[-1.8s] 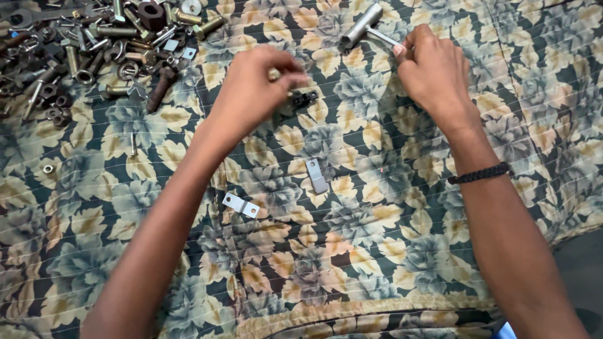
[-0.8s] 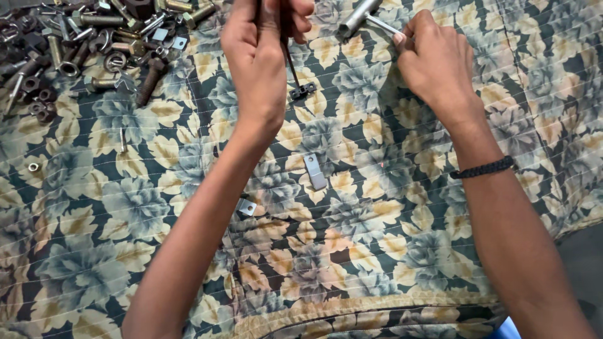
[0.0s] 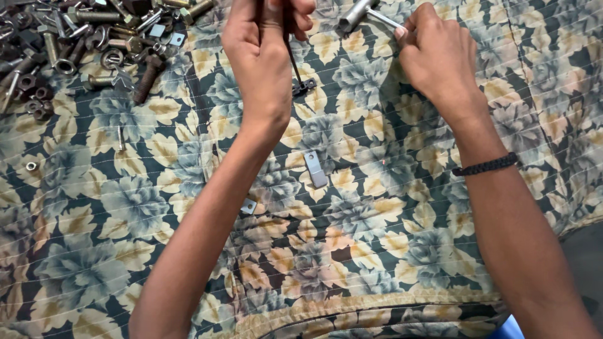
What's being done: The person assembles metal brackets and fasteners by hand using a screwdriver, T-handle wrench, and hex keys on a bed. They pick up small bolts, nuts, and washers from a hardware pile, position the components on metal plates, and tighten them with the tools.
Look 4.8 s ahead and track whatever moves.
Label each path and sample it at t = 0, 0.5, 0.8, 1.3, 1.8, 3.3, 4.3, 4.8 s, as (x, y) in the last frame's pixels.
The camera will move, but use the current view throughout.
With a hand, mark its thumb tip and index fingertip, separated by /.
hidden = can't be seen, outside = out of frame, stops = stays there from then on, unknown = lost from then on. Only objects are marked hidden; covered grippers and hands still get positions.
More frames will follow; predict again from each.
thin metal screwdriver rod: (286, 40) (288, 40) (291, 41) (314, 32) (345, 20) (364, 47) (361, 51) (342, 32)
left hand: outside/(295, 3) outside/(299, 3) outside/(300, 2) (282, 3)/(304, 9) (350, 39)/(352, 12) (305, 98)/(307, 84) (296, 103)/(297, 90) (299, 100)/(296, 83)
right hand: (403, 32)/(413, 30) (406, 30)/(413, 26) (404, 31)/(412, 26) (403, 31)/(412, 25) (333, 81)/(335, 73) (319, 72)/(319, 63) (326, 69)/(316, 72) (313, 75)/(311, 64)

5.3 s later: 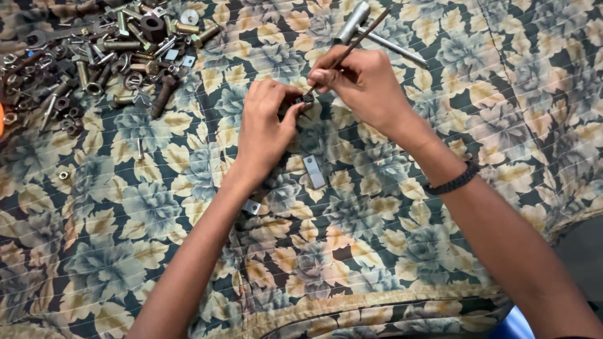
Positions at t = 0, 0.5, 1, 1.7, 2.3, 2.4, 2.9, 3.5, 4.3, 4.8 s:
thin metal screwdriver rod: (349, 50) (345, 56) (338, 60) (339, 63) (341, 63) (340, 62) (354, 52) (350, 54) (360, 58) (353, 82)
small black connector block: (303, 99) (305, 99) (305, 100) (306, 102) (306, 102) (305, 102) (301, 101) (299, 104) (293, 98) (294, 83)
left hand: (301, 107)/(295, 95) (297, 110)/(296, 95) (299, 108)/(294, 96) (297, 112)/(296, 97) (297, 111)/(297, 97) (297, 110)/(297, 96) (305, 111)/(296, 98) (306, 112)/(295, 103) (297, 102)/(292, 92) (287, 92)/(286, 81)
right hand: (316, 71)/(315, 70) (313, 77)/(311, 79) (311, 80)/(311, 79) (308, 82)/(309, 82) (312, 81)/(310, 84) (313, 81)/(310, 84) (327, 66)/(321, 67) (319, 72)/(317, 77) (323, 76)/(317, 74) (316, 86)/(309, 78)

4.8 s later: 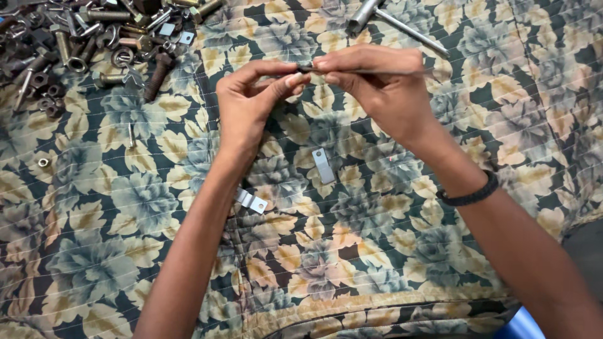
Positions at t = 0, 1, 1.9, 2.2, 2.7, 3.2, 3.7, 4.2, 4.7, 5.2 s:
thin metal screwdriver rod: (369, 71) (371, 87) (383, 70) (387, 53) (394, 46) (397, 45) (389, 54) (371, 64) (368, 65) (393, 51)
small black connector block: (303, 69) (293, 67) (293, 67) (293, 69) (293, 71) (293, 73) hidden hidden hidden (292, 85)
left hand: (293, 79)/(293, 67) (280, 74)/(281, 63) (280, 74)/(281, 63) (279, 75)/(280, 65) (279, 76)/(282, 65) (278, 76)/(281, 66) (304, 79)/(301, 76) (319, 91)/(324, 75) (319, 91)/(320, 79) (246, 39)/(251, 36)
right hand: (328, 74)/(321, 64) (325, 82)/(319, 69) (338, 66)/(332, 54) (365, 56)/(358, 48) (378, 46)/(374, 44) (383, 45)/(377, 43) (354, 72)/(336, 60) (346, 82)/(332, 85) (346, 81)/(334, 85) (371, 64)/(339, 46)

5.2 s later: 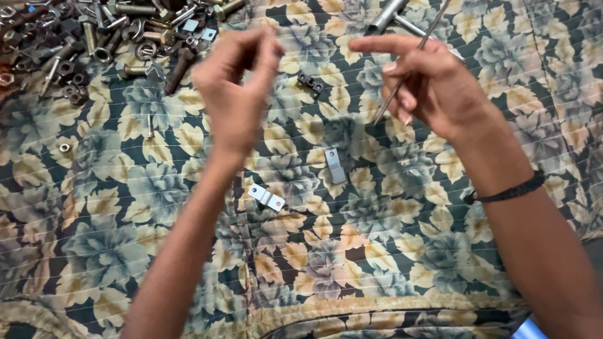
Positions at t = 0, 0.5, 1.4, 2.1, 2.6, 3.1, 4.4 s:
thin metal screwdriver rod: (415, 57) (440, 50) (440, 50) (346, 89) stops
small thin silver screw: (151, 126) (151, 126) (151, 126) (154, 119) (296, 144) (303, 134) (298, 132)
left hand: (269, 38)/(274, 35) (100, 62)/(110, 59) (158, 74)/(163, 72) (157, 123)/(154, 113) (287, 143)/(287, 114) (296, 146)/(301, 127) (289, 142)/(295, 125)
right hand: (391, 68)/(359, 49) (425, 52)/(391, 35) (420, 58)/(384, 42) (374, 69)/(377, 49) (350, 108)/(322, 106) (333, 127)/(323, 126) (326, 137)/(315, 133)

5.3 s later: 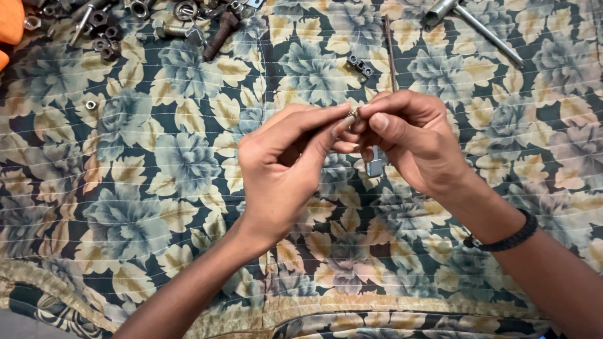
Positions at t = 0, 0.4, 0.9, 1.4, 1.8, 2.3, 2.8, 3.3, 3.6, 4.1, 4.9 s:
small thin silver screw: (351, 115) (353, 119) (349, 128) (346, 115) (348, 116) (342, 112) (336, 109) (342, 107) (341, 109) (341, 110) (345, 113)
left hand: (337, 126)/(347, 105) (344, 129)/(347, 109) (337, 136)/(340, 122) (338, 124)/(338, 107) (338, 122)/(343, 109) (332, 121)/(338, 108) (325, 118)/(333, 99) (327, 120)/(335, 103) (327, 120)/(334, 102) (326, 119)/(334, 104) (329, 123)/(340, 104)
right hand: (387, 118)/(373, 112) (376, 125)/(364, 103) (369, 122)/(363, 116) (391, 94)/(372, 104) (383, 102)/(365, 108) (378, 112)/(358, 111) (374, 116)/(351, 110) (381, 114)/(357, 106) (381, 115)/(358, 109) stops

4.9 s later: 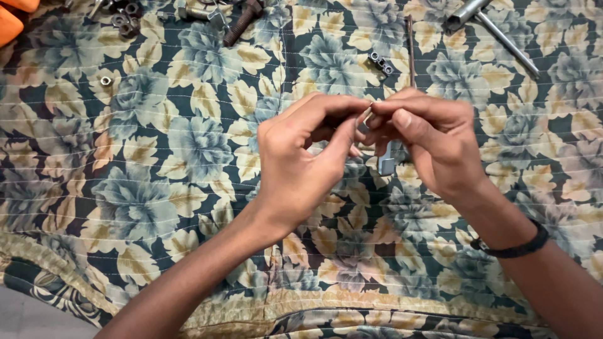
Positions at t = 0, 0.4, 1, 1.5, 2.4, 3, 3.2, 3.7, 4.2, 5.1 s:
small thin silver screw: (368, 109) (368, 110) (373, 113) (377, 116) (381, 111) (391, 122) (387, 122) (386, 123) (382, 118) (384, 116)
left hand: (353, 117)/(366, 100) (357, 116)/(366, 102) (354, 124)/(373, 106) (362, 123)/(371, 106) (368, 127)/(376, 103) (380, 133)/(391, 111) (380, 135)/(388, 118) (378, 137)/(392, 121) (373, 133)/(385, 112) (368, 138)/(377, 110)
right hand: (406, 116)/(383, 109) (400, 121)/(384, 110) (408, 119)/(388, 119) (406, 123)/(392, 102) (429, 104)/(418, 110) (412, 120)/(407, 124) (408, 124)/(405, 126) (399, 132)/(403, 128) (396, 132)/(398, 128) (401, 126)/(398, 124)

